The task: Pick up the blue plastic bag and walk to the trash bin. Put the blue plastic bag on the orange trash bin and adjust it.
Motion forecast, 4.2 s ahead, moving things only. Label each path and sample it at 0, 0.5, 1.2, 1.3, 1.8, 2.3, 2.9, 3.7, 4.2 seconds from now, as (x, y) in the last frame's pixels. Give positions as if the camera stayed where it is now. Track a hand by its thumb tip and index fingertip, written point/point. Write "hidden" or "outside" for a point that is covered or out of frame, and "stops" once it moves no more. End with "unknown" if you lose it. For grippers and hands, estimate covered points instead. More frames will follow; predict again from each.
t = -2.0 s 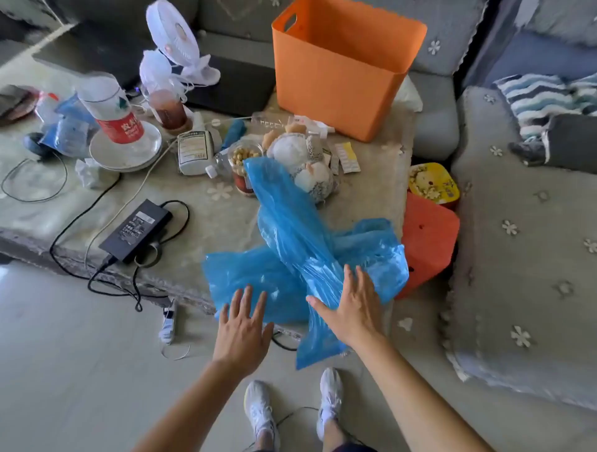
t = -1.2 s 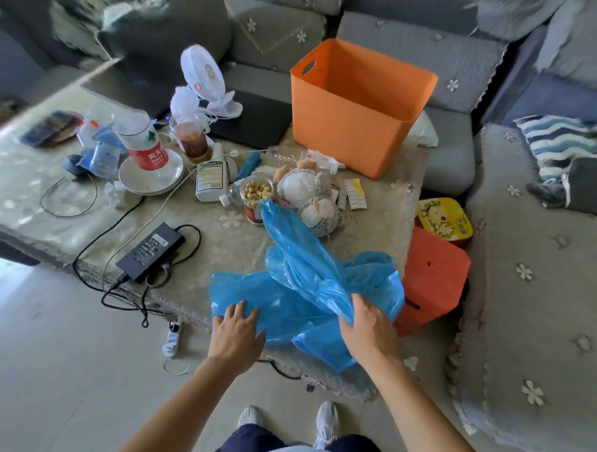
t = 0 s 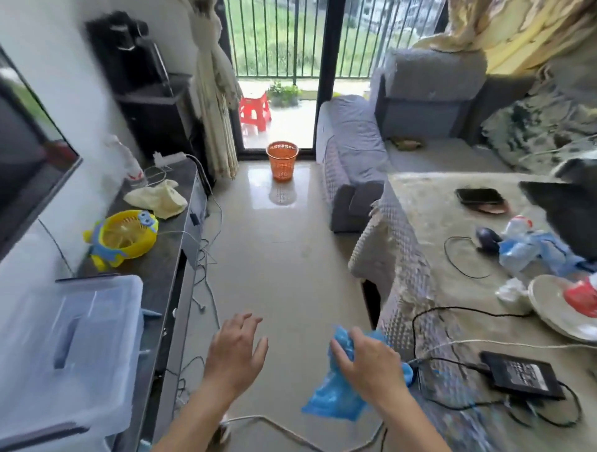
blue plastic bag: (341, 382) (311, 245) (282, 136) (279, 124) (286, 93) (282, 75) (275, 130) (282, 146) (281, 148)
left hand: (264, 340)/(259, 325) (257, 228)/(252, 221) (247, 125)/(244, 125) (246, 116)/(244, 117) (264, 87)/(262, 89) (265, 74)/(264, 77) (268, 128)/(268, 130) (278, 135)/(278, 137) (278, 143)/(278, 145)
right hand: (331, 343)/(350, 351) (312, 220)/(323, 217) (280, 121)/(287, 121) (278, 109)/(285, 111) (288, 83)/(293, 86) (284, 67)/(288, 70) (278, 126)/(282, 129) (283, 135)/(285, 146) (284, 142)/(289, 143)

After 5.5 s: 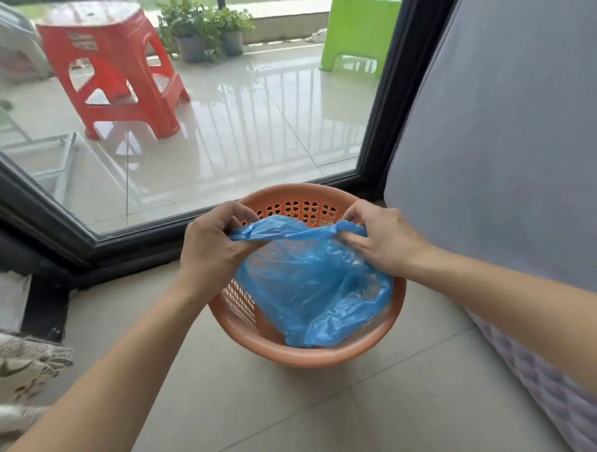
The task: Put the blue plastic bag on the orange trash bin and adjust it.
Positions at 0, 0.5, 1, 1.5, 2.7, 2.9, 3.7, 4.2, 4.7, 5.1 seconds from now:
blue plastic bag: (312, 278) (341, 242) (352, 247) (358, 252) (337, 231) (342, 222) (341, 229) (342, 225) (358, 232) (353, 232)
orange perforated trash bin: (306, 280) (306, 280) (306, 280) (306, 280) (306, 280) (306, 280) (339, 254) (334, 248) (334, 255) (336, 260)
left hand: (274, 233)/(259, 225) (302, 195)/(308, 208) (308, 207)/(300, 209) (309, 169)/(304, 178) (307, 161)/(295, 168) (301, 134)/(299, 142) (309, 181)/(296, 174) (300, 178)/(276, 191) (387, 270)/(358, 235) (342, 243)/(335, 241)
right hand: (334, 229)/(342, 224) (372, 193)/(374, 213) (395, 201)/(405, 190) (354, 212)/(346, 178) (343, 158)/(350, 171) (344, 166)/(361, 133) (343, 187)/(354, 165) (383, 174)/(382, 208) (413, 190)/(394, 223) (424, 217)/(418, 249)

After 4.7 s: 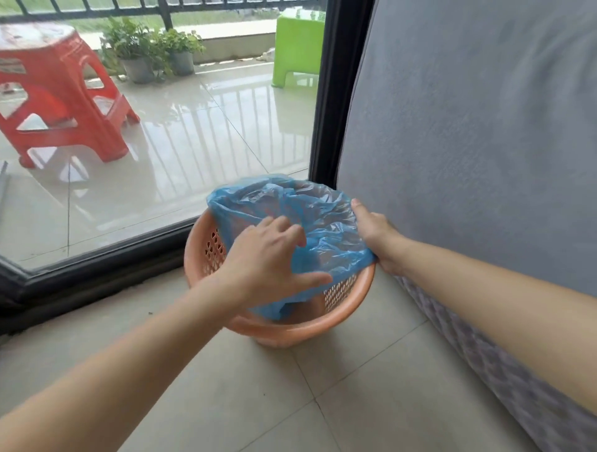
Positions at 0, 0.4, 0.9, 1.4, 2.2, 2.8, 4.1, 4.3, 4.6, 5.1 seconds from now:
blue plastic bag: (303, 240) (296, 241) (288, 246) (294, 213) (300, 222) (294, 228) (275, 332) (277, 318) (281, 324) (278, 324)
orange perforated trash bin: (282, 266) (282, 269) (281, 269) (287, 248) (290, 239) (284, 243) (283, 318) (279, 318) stops
left hand: (328, 275)/(302, 244) (282, 253)/(277, 252) (283, 290)/(272, 263) (271, 236)/(265, 227) (295, 270)/(297, 265) (244, 302)/(246, 289) (189, 220)/(207, 240) (219, 249)/(214, 249) (210, 246)/(202, 241) (226, 237)/(215, 225)
right hand: (351, 196)/(340, 228) (363, 220)/(362, 252) (359, 220)/(378, 229) (324, 243)/(325, 239) (374, 244)/(359, 251) (348, 271)/(336, 263) (275, 259)/(298, 278) (282, 228)/(293, 223) (302, 245)/(305, 227) (291, 241)/(302, 216)

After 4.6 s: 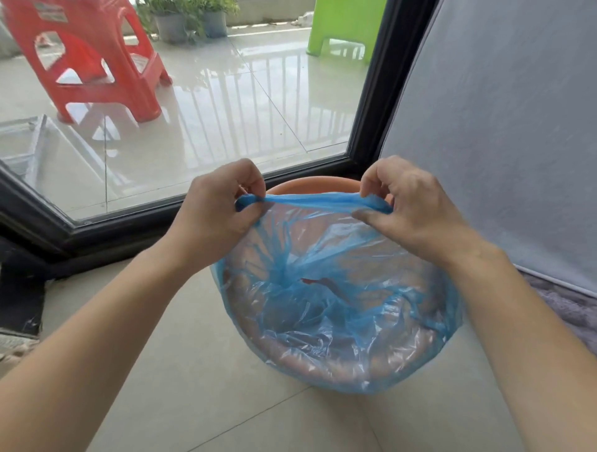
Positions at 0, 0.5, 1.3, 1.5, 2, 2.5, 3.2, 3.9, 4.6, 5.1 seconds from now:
blue plastic bag: (334, 291) (333, 289) (333, 282) (333, 271) (350, 274) (344, 280) (298, 271) (285, 255) (289, 229) (274, 192)
orange perforated trash bin: (334, 287) (333, 288) (333, 284) (333, 276) (352, 279) (346, 284) (295, 277) (283, 261) (283, 242) (276, 217)
left hand: (264, 206)/(260, 199) (287, 196)/(273, 183) (274, 186)/(268, 199) (270, 176)/(266, 187) (282, 212)/(286, 209) (270, 168)/(268, 187) (261, 185)/(263, 168) (236, 187)/(235, 168) (294, 186)/(288, 181) (276, 237)/(265, 236)
right hand: (357, 213)/(365, 194) (354, 206)/(363, 182) (364, 169)/(365, 177) (351, 172)/(358, 179) (346, 163)/(356, 183) (366, 166)/(377, 188) (370, 172)/(364, 194) (361, 194)/(354, 198) (359, 181)/(350, 198) (365, 222)/(347, 222)

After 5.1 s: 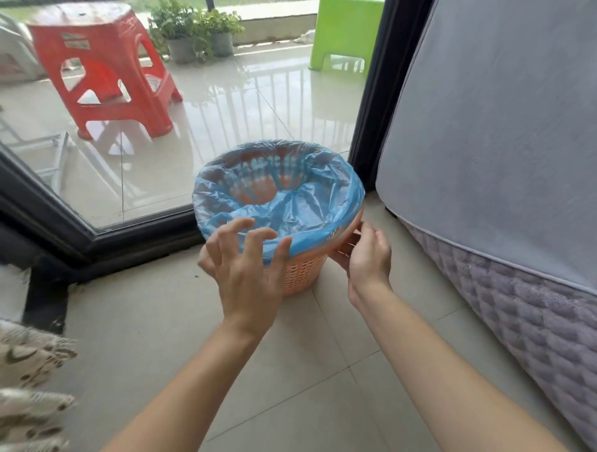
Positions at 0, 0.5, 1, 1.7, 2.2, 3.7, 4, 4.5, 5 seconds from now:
blue plastic bag: (280, 198) (274, 204) (269, 204) (270, 208) (272, 206) (275, 191) (288, 193) stops
orange perforated trash bin: (282, 220) (276, 223) (271, 222) (271, 224) (273, 221) (276, 208) (288, 207) stops
left hand: (282, 237)/(272, 237) (247, 250)/(249, 270) (255, 263)/(267, 269) (247, 269)/(260, 275) (250, 266)/(263, 278) (229, 213)/(202, 203) (237, 215)/(227, 195) (227, 228)/(236, 231) (204, 208)/(216, 218)
right hand: (364, 224)/(348, 225) (325, 205)/(334, 229) (334, 234)/(326, 239) (336, 241)/(325, 248) (330, 245)/(323, 248) (352, 213)/(337, 214) (347, 228)/(343, 223) (316, 200)/(315, 201) (306, 222)/(322, 246)

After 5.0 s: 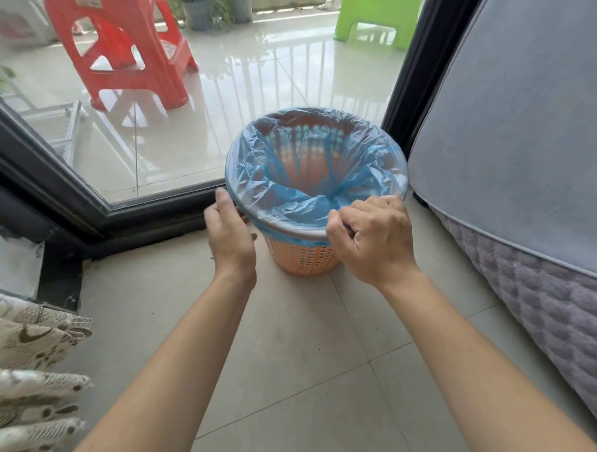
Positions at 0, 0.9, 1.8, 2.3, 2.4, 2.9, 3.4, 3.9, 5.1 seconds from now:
blue plastic bag: (315, 177) (345, 202) (328, 229) (307, 223) (299, 222) (334, 236) (336, 249) (336, 256) (330, 273)
orange perforated trash bin: (313, 192) (343, 207) (327, 233) (307, 225) (298, 226) (334, 237) (336, 250) (336, 256) (330, 270)
left hand: (224, 187)/(237, 199) (271, 217)/(263, 169) (296, 240)/(309, 245) (267, 264)/(264, 258) (264, 269)/(258, 262) (307, 286)/(291, 289) (286, 267)/(288, 267) (305, 280)/(302, 272) (287, 287)/(284, 283)
right hand: (338, 207)/(356, 235) (324, 260)/(316, 261) (334, 271)/(330, 250) (335, 255)/(348, 244) (325, 240)/(335, 241) (388, 233)/(392, 233) (370, 292)/(367, 284) (341, 228)/(323, 226) (327, 262)/(315, 269)

